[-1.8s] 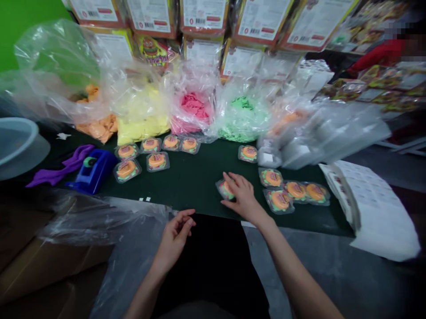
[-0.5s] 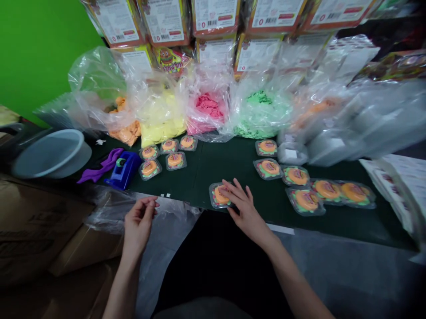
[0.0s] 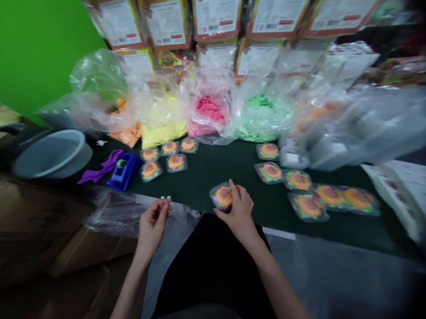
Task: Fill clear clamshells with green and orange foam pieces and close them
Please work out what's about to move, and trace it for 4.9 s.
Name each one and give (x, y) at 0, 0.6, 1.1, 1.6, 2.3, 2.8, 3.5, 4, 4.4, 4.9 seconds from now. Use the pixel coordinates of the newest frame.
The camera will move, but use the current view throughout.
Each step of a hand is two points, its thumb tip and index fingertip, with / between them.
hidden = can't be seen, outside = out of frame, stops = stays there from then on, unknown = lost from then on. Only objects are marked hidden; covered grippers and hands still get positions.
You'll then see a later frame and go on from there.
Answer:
clear clamshell with toy burger: (222, 196) (228, 202) (226, 201) (227, 211) (229, 210) (249, 154) (253, 145) stops
clear clamshell with toy burger: (176, 163) (176, 163) (176, 163) (176, 163) (176, 163) (176, 163) (176, 163) (176, 168) (222, 188) (231, 198)
left hand: (171, 203)/(172, 201) (119, 172)/(115, 177) (111, 188)/(109, 192) (211, 228)/(209, 217) (223, 220)/(222, 223) (173, 209)/(178, 206) (117, 171)/(116, 177) (112, 187)/(113, 192) (127, 204)/(129, 205) (203, 219)/(203, 211)
right hand: (221, 206)/(233, 179) (230, 215)/(227, 191) (223, 212)/(225, 190) (229, 220)/(218, 205) (226, 217)/(221, 207) (242, 157)/(236, 154) (199, 172)/(198, 162) (179, 176)/(173, 162) (218, 199)/(222, 177) (247, 213)/(229, 195)

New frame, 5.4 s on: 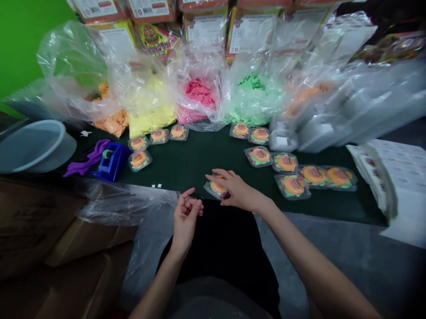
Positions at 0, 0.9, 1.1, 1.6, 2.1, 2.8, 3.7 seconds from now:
clear clamshell with toy burger: (216, 187) (217, 193) (215, 196) (222, 193) stops
left hand: (202, 199)/(195, 189) (210, 200)/(203, 201) (211, 201)/(213, 205) (217, 247)/(221, 241) (207, 239)/(210, 224) (214, 255)/(219, 240) (217, 250)/(226, 241)
right hand: (226, 199)/(205, 175) (214, 198)/(210, 183) (216, 194)/(211, 183) (246, 247)/(232, 236) (259, 251)/(257, 234) (222, 278)/(215, 264) (232, 291)/(227, 282)

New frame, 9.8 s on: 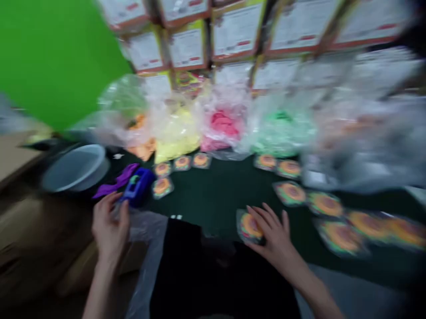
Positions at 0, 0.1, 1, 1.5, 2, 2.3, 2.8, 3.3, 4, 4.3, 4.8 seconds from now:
clear clamshell with toy burger: (250, 226) (253, 225) (301, 222) stops
clear clamshell with toy burger: (201, 160) (201, 160) (202, 161) (210, 192) (237, 210) (238, 216) (235, 216) (236, 234) (237, 231) (240, 230) (254, 210)
left hand: (132, 201)/(126, 193) (152, 203)/(149, 195) (146, 202)/(146, 197) (133, 194)/(128, 195) (126, 191)/(125, 194) (124, 202)/(123, 206) (131, 213)/(131, 216) (225, 241)/(218, 229) (226, 239)/(228, 246) (229, 240)/(234, 254) (126, 201)/(127, 198)
right hand: (253, 239)/(248, 210) (252, 236)/(249, 207) (197, 160)/(196, 156) (201, 197)/(197, 184) (243, 234)/(229, 203) (244, 227)/(232, 205) (233, 229)/(227, 201) (235, 251)/(231, 217) (234, 238)/(233, 216) (234, 236)/(238, 214) (252, 184)/(253, 175)

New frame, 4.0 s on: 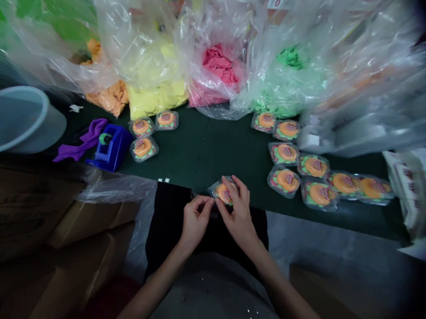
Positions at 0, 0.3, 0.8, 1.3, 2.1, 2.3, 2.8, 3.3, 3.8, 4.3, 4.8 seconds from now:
clear clamshell with toy burger: (224, 191) (227, 191) (244, 171) (262, 151) stops
clear clamshell with toy burger: (144, 148) (144, 148) (144, 148) (144, 148) (181, 174) (190, 177) (215, 181) (212, 188) (217, 192) (218, 189) (236, 122)
left hand: (214, 199)/(216, 205) (217, 201)/(221, 211) (89, 168)/(91, 164) (126, 158)/(125, 150) (91, 156)/(88, 163) (98, 155)/(95, 161) (88, 168)/(91, 174) (170, 196)/(173, 196) (211, 202)/(201, 197) (211, 199)/(214, 201) (117, 172)/(122, 169)
right hand: (222, 198)/(223, 179) (222, 196)/(228, 176) (245, 145)/(245, 136) (155, 156)/(155, 143) (183, 181)/(177, 162) (195, 185)/(187, 168) (216, 188)/(212, 167) (209, 194)/(203, 181) (214, 203)/(208, 185) (215, 193)/(210, 181) (231, 125)/(228, 122)

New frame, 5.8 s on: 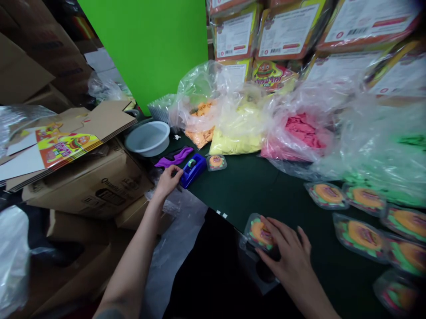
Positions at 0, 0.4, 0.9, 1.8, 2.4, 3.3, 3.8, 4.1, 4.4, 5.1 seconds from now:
clear clamshell with toy burger: (261, 234) (284, 245) (280, 239) (286, 255) (287, 252) (252, 161) stops
clear clamshell with toy burger: (216, 162) (216, 162) (216, 162) (216, 162) (216, 162) (216, 162) (216, 166) (228, 194) (236, 200) (256, 207)
left hand: (184, 171)/(182, 173) (184, 170)/(179, 174) (176, 178)/(173, 181) (276, 261)/(261, 240) (278, 261)/(276, 275) (210, 211)/(210, 210) (173, 184)/(173, 182) (183, 172)/(181, 174) (186, 171)/(183, 174) (170, 184)/(169, 185)
right hand: (264, 242)/(261, 218) (274, 251)/(295, 228) (287, 263)/(283, 229) (279, 269)/(284, 242) (281, 261)/(286, 241) (248, 170)/(248, 156) (221, 174)/(209, 162) (231, 203)/(219, 184) (234, 206)/(229, 187) (252, 217)/(251, 190)

